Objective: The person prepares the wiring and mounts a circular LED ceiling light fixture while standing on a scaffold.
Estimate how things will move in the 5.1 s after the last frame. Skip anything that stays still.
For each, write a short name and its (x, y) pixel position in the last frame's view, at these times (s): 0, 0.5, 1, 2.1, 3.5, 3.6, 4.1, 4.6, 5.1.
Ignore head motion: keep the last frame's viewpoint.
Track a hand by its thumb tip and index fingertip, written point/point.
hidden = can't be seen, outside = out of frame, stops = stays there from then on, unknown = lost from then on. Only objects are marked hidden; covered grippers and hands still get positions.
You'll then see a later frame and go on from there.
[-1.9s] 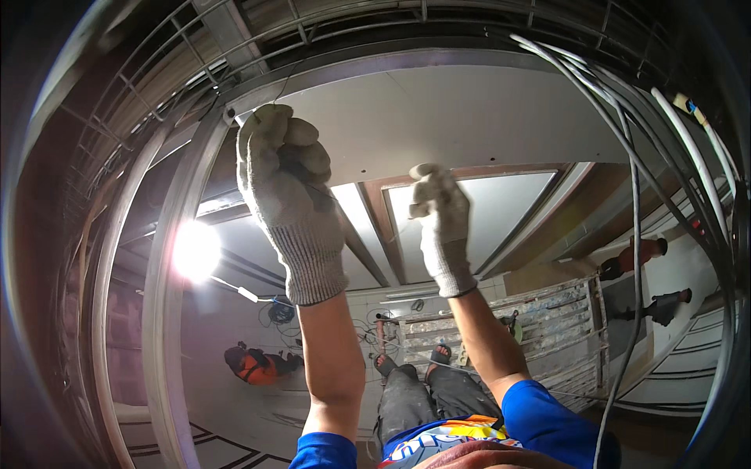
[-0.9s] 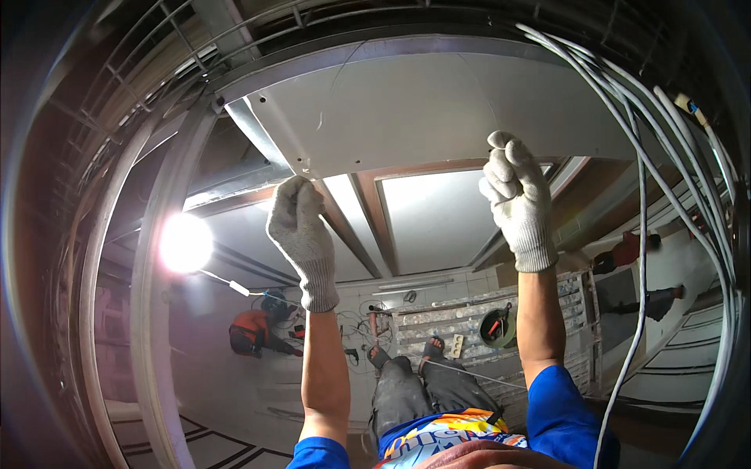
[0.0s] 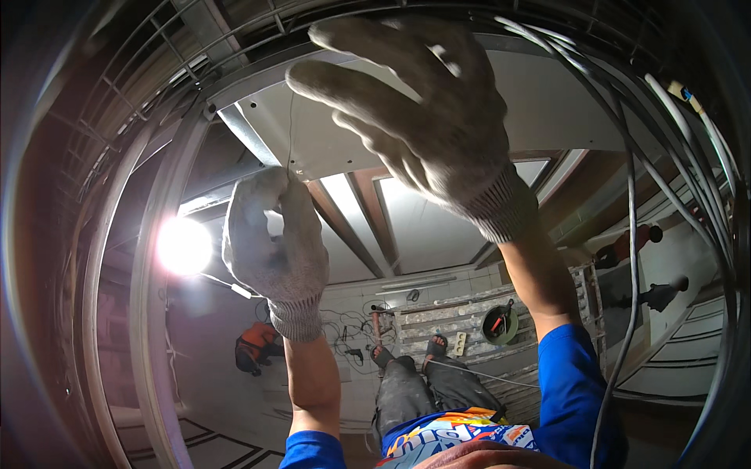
thin metal tie wire: (291, 117) (398, 31) (444, 53) (442, 131) hidden hidden hidden (266, 82) (246, 106)
left hand: (288, 185)/(285, 179) (358, 24)/(339, 4) (258, 35)/(250, 27) (322, 18)/(309, 21) (271, 29)/(255, 30) (271, 30)/(256, 28) (259, 44)/(258, 42) (252, 124)/(252, 119) (246, 171)/(257, 158)
right hand: (348, 100)/(322, 66) (449, 50)/(440, 20) (484, 25)/(491, 1) outside (296, 50)/(314, 20) (288, 60)/(304, 32) (312, 64)/(311, 36) (438, 140)/(457, 106) (463, 62)/(461, 56)

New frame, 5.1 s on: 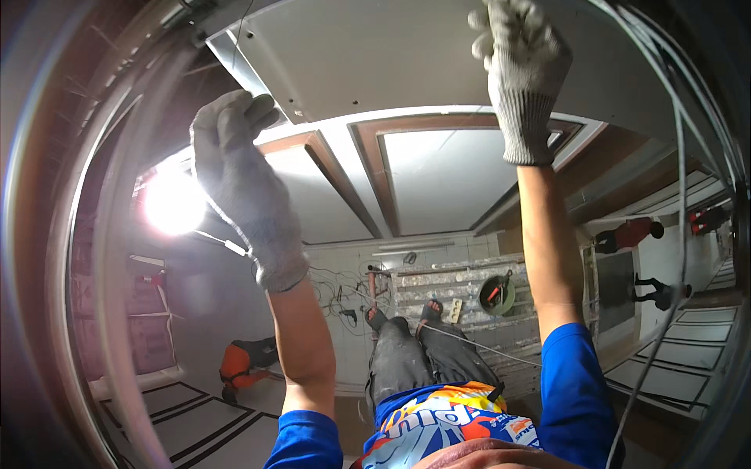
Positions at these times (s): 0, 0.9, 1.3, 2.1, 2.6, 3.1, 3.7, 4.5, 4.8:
thin metal tie wire: (238, 35) (244, 9) (235, 37) (214, 8) (234, 1) (220, 5) (223, 0) (263, 32) (275, 40)
left hand: (233, 108)/(247, 95) (235, 36)/(272, 46) (247, 90)/(271, 110) (220, 41)/(243, 33) (231, 30)/(251, 29) (225, 33)/(241, 30) (224, 34)/(244, 25) (279, 82)/(295, 76) (283, 113)/(297, 106)
right hand: (488, 5)/(485, 1) (501, 33)/(502, 19) outside outside (510, 20)/(506, 6) (511, 36)/(539, 26) outside outside (482, 94)/(507, 95)

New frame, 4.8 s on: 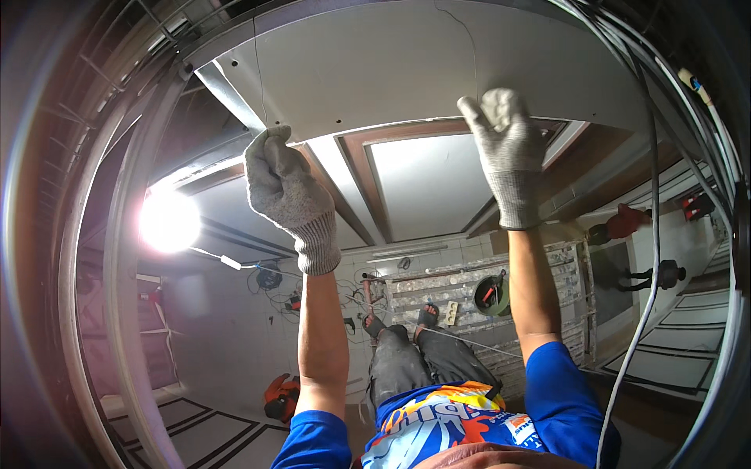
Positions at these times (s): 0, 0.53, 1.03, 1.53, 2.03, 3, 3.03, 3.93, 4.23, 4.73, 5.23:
round LED light fixture: (170, 222) (170, 222) (170, 222) (170, 222) (170, 222) (194, 218) (195, 218) (199, 229) (201, 231) (204, 229) (223, 243)
thin metal tie wire: (258, 68) (247, 79) (280, 70) hidden hidden hidden hidden hidden hidden hidden hidden
left hand: (270, 140)/(283, 130) (267, 158)/(273, 149) (316, 136)/(327, 129) (316, 155)/(326, 146) (257, 259)/(260, 254) (133, 202)/(124, 198) (132, 201)/(123, 198) (133, 193)/(131, 195) (130, 203)/(132, 204) (122, 194)/(124, 198) (184, 252)/(183, 248)
right hand: (461, 106)/(486, 105) (462, 51)/(448, 50) (466, 87)/(451, 88) (428, 154)/(419, 150) (356, 222)/(350, 223) (160, 206)/(160, 193) (158, 206)/(158, 193) (144, 204)/(146, 201) (145, 204)/(146, 203) (148, 203)/(148, 201) (190, 226)/(189, 226)

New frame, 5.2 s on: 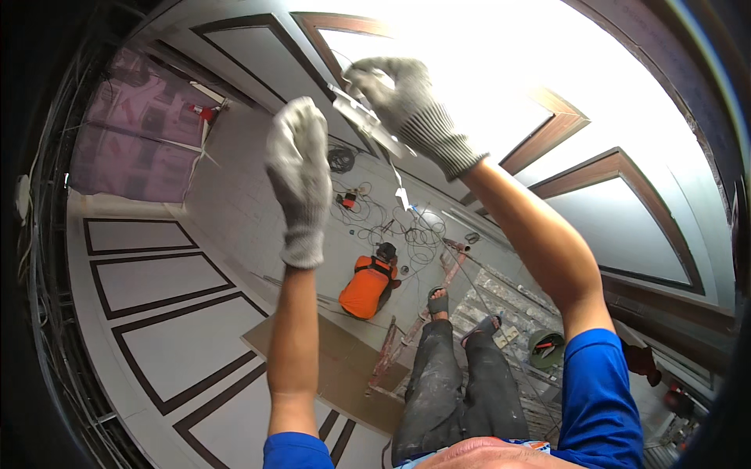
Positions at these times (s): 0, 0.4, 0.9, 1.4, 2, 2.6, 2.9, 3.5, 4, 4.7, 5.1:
round LED light fixture: (370, 124) (432, 191) (526, 279) (568, 301) (595, 326) (621, 325) (625, 323) (630, 320) (629, 308) (629, 307) (634, 314)
left hand: (312, 112)/(314, 102) (400, 231)/(407, 222) (530, 320)/(521, 296) (524, 329)/(536, 318) (597, 329)/(619, 323) (626, 337)/(649, 336) (630, 351)/(642, 344) (628, 367)/(664, 370) (651, 364)/(671, 366) (657, 361)/(670, 360) (662, 368)/(675, 369)
right hand: (355, 73)/(348, 72) (470, 196)/(461, 184) (566, 290)/(566, 278) (641, 319)/(650, 303) (646, 359)/(647, 341) (679, 364)/(676, 353) (691, 355)/(684, 346) (688, 370)/(701, 363) (710, 366)/(707, 341) unknown

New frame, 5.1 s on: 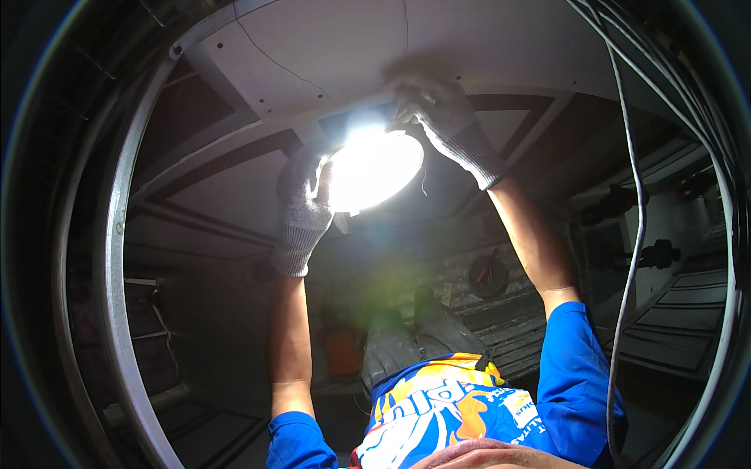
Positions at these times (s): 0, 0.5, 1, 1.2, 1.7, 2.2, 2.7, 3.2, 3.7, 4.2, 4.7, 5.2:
round LED light fixture: (375, 171) (382, 171) (388, 165) (393, 162) (399, 165) (401, 165) (390, 166) (391, 162) (390, 164) (405, 151) (421, 149) (435, 158)
thin metal tie wire: (406, 29) (400, 38) (402, 34) (406, 27) (387, 28) (393, 25) (397, 24) (390, 32) (393, 37) (387, 26) stops
left hand: (332, 167)/(326, 155) (333, 167)/(325, 151) (339, 164)/(337, 149) (342, 167)/(337, 160) (339, 159)/(337, 150) (344, 152)/(342, 141) (335, 151)/(329, 142) (335, 149)/(329, 137) (343, 146)/(339, 137) (355, 150)/(353, 142) (390, 130)/(379, 119) (399, 115)/(403, 84)
right hand: (396, 98)/(389, 90) (405, 102)/(392, 99) (409, 97)/(398, 90) (418, 94)/(411, 84) (414, 96)/(398, 89) (434, 90)/(416, 81) (410, 106)/(392, 85) (423, 106)/(410, 86) (417, 125)/(400, 111) (410, 88)/(405, 86) (403, 86)/(402, 83) (403, 89)/(397, 81)

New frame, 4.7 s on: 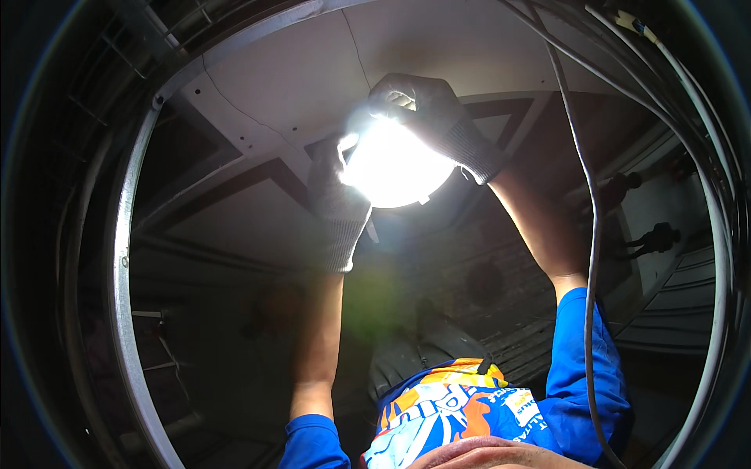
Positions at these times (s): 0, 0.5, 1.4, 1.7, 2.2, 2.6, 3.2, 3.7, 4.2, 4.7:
round LED light fixture: (398, 164) (409, 171) (406, 176) (396, 175) (397, 170) (405, 169) (396, 176) (412, 171) (401, 173) (405, 167)
thin metal tie wire: (357, 49) (355, 50) (339, 51) (339, 49) (342, 50) (351, 49) (349, 65) (355, 47) (344, 49) (348, 39)
left hand: (367, 150)/(357, 140) (373, 135)/(374, 106) (358, 125)/(354, 108) (357, 123)/(354, 114) (354, 135)/(355, 116) (356, 134)/(353, 115) (360, 132)/(363, 118) (360, 127)/(369, 110) (368, 125)/(365, 111) (363, 128)/(355, 117)
right hand: (374, 108)/(373, 106) (374, 111)/(369, 104) (364, 96)/(365, 94) (356, 112)/(351, 110) (353, 101)/(352, 99) (362, 107)/(359, 96) (405, 152)/(382, 136) (386, 82)/(382, 65) (359, 85)/(362, 80) (346, 91)/(358, 90)

